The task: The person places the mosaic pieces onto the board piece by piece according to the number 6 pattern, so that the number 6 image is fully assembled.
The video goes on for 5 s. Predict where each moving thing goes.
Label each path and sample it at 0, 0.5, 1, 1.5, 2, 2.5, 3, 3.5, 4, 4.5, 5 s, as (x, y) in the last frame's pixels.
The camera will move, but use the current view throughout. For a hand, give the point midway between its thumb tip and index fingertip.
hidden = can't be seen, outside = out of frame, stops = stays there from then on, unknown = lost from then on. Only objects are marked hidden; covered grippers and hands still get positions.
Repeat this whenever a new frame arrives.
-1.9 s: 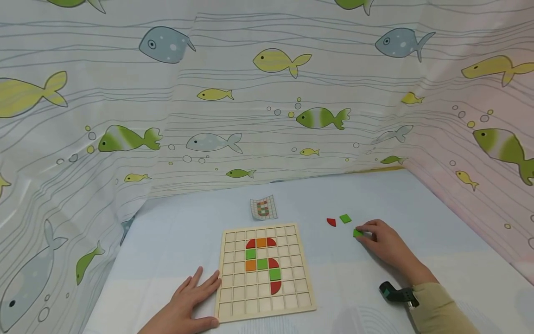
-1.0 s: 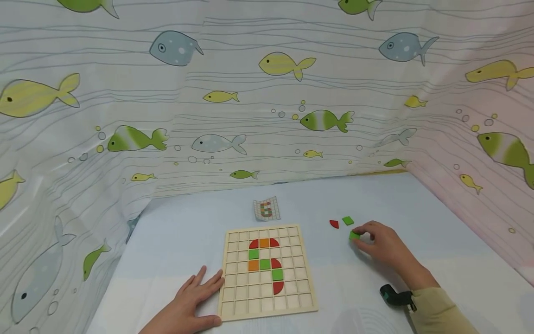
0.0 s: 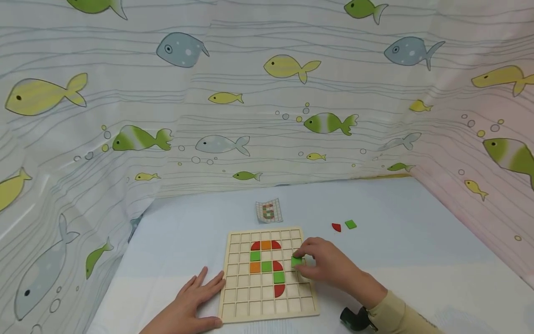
green square mosaic tile: (296, 262) (274, 283) (268, 291) stops
red quarter-circle mosaic tile: (337, 226) (337, 226) (337, 226) (337, 226) (337, 226) (337, 226) (337, 226) (336, 226) (336, 225) (325, 229) (298, 241)
right hand: (290, 267) (267, 288) (259, 297) (258, 293) (273, 276) (298, 254) (320, 236) (332, 231) (330, 230) (320, 234) (292, 246)

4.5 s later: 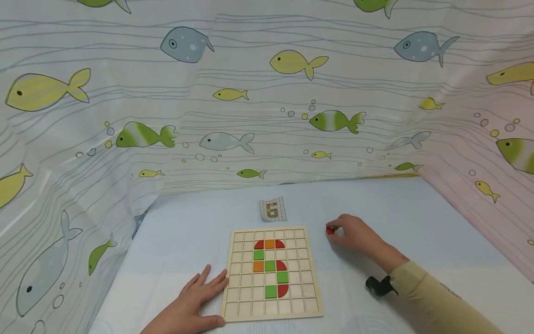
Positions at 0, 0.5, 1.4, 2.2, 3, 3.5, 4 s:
red quarter-circle mosaic tile: (330, 229) (302, 241) (258, 279) (259, 292) stops
right hand: (325, 234) (296, 246) (250, 286) (249, 298) (256, 287) (286, 258) (319, 235)

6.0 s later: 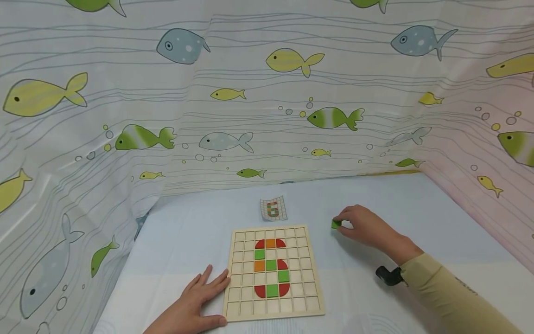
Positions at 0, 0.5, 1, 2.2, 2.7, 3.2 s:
green square mosaic tile: (336, 225) (311, 237) (290, 252) (260, 279) stops
right hand: (334, 228) (308, 241) (286, 256) (255, 284) stops

